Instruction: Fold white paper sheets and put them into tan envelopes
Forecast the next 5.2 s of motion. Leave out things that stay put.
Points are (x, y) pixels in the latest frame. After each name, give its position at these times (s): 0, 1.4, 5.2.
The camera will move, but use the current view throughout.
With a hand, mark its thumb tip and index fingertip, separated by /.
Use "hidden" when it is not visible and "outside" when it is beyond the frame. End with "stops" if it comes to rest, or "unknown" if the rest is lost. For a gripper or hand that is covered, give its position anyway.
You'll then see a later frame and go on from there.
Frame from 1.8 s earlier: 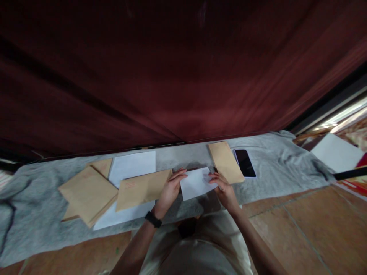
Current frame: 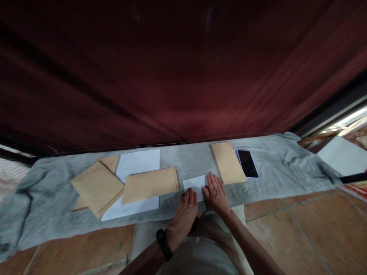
folded white paper: (196, 187) (205, 183) (205, 183)
tan envelope: (151, 185) (152, 187) (194, 207)
left hand: (191, 205)/(197, 194) (168, 199)/(169, 171) (195, 212)/(214, 213)
right hand: (205, 189)/(207, 176) (196, 193)/(191, 183) unknown

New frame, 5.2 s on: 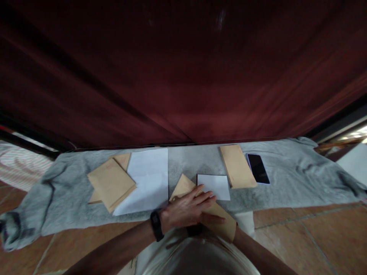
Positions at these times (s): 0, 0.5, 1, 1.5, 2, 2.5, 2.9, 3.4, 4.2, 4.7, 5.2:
folded white paper: (214, 186) (214, 186) (214, 186) (212, 187) (210, 186) (209, 186) (215, 183) (211, 186) (213, 186) (210, 185) (206, 187)
tan envelope: (204, 209) (188, 196) (178, 190) (172, 185) (170, 186) (168, 187) (169, 185) (171, 183) (174, 182) (176, 182) (183, 181)
left hand: (203, 214)/(223, 216) (190, 209)/(206, 194) (187, 198)/(200, 182) (180, 191)/(187, 173) (179, 192)/(188, 174) (179, 192)/(187, 174) (180, 190)/(188, 173) (184, 188)/(192, 172) (186, 186)/(196, 172) (188, 189)/(196, 172) (191, 190)/(202, 171)

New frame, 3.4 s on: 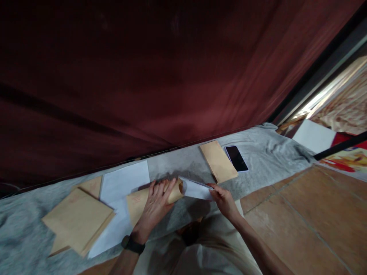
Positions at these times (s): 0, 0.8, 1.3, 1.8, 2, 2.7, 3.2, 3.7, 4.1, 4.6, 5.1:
tan envelope: (155, 199) (158, 196) (160, 196) (167, 192) (169, 192) (177, 181) (175, 181) (174, 180) (174, 180) (175, 179) (174, 173)
left hand: (171, 199)/(175, 180) (172, 196)/(179, 179) (174, 199)/(179, 178) (178, 198)/(185, 177) (180, 198)/(189, 177) (169, 194)/(163, 189) (173, 190)/(170, 190) (172, 189)/(169, 188) (173, 189)/(170, 187) (177, 189)/(174, 187) (172, 181)/(170, 175)
right hand: (211, 190)/(205, 190) (209, 186)/(210, 193) (204, 185)/(203, 192) (194, 188)/(193, 195) (193, 189)/(190, 194) (194, 183)/(190, 189) (189, 187)/(187, 191) (191, 186)/(190, 193) (191, 187)/(190, 191) (190, 187)/(189, 192) (197, 189)/(194, 190)

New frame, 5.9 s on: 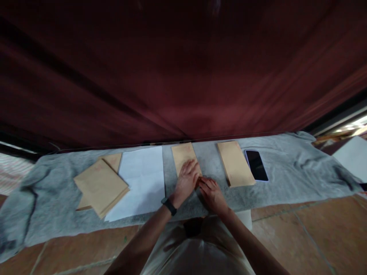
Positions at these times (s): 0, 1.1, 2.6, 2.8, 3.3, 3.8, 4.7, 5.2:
tan envelope: (186, 162) (186, 166) (187, 164) (186, 164) (189, 160) (198, 166) (192, 166) (191, 169)
left hand: (196, 174)/(197, 164) (194, 165)/(194, 156) (182, 193)/(184, 186) (182, 184)/(180, 176) (196, 179)/(186, 167) (196, 184)/(188, 175) (191, 180)/(192, 171) (186, 165)/(182, 156)
right hand: (202, 189)/(196, 184) (201, 189)/(195, 183) (198, 192)/(195, 181) (196, 191)/(194, 180) (200, 185)/(196, 179) (200, 186)/(197, 191) (196, 202)/(190, 190) (196, 201)/(190, 191)

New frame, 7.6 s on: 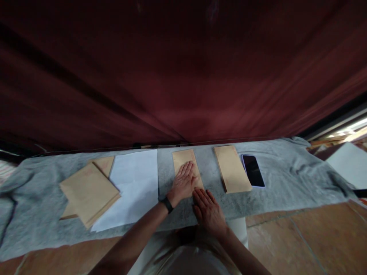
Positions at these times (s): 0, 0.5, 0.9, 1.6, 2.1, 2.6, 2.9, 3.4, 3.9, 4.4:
left hand: (195, 178)/(194, 166) (194, 187)/(194, 174) (185, 208)/(185, 193) (189, 195)/(187, 183) (193, 191)/(190, 184) (182, 189)/(182, 181) (181, 189)/(180, 178) (192, 198)/(192, 187) (188, 202)/(192, 190) (185, 195)/(192, 187)
right hand: (196, 207)/(193, 193) (197, 206)/(193, 193) (197, 207)/(193, 195) (200, 200)/(195, 187) (199, 189)/(192, 188) (195, 198)/(189, 191) (193, 201)/(189, 189) (197, 202)/(192, 188) (202, 193)/(199, 185) (200, 183)/(200, 181)

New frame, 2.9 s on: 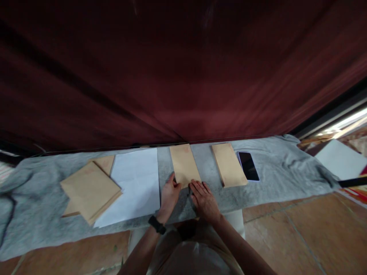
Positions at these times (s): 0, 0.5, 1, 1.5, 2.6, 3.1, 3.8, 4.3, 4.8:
tan envelope: (185, 165) (184, 165) (184, 164) (184, 163) (196, 169) (198, 165) (204, 162) (229, 160) (230, 163)
left hand: (181, 185)/(179, 174) (191, 192)/(191, 183) (187, 197)/(192, 186) (185, 191)/(191, 182) (192, 186)/(190, 187) (195, 185)/(191, 185) (201, 183)/(197, 182) (227, 178)/(222, 177) (231, 181)/(225, 179)
right hand: (193, 196)/(189, 185) (197, 196)/(191, 184) (201, 188)/(198, 180) (199, 179)/(199, 177) (206, 183)/(205, 187) (209, 182)/(208, 184) (218, 180)/(214, 180) (248, 178)/(243, 177) (250, 182)/(244, 180)

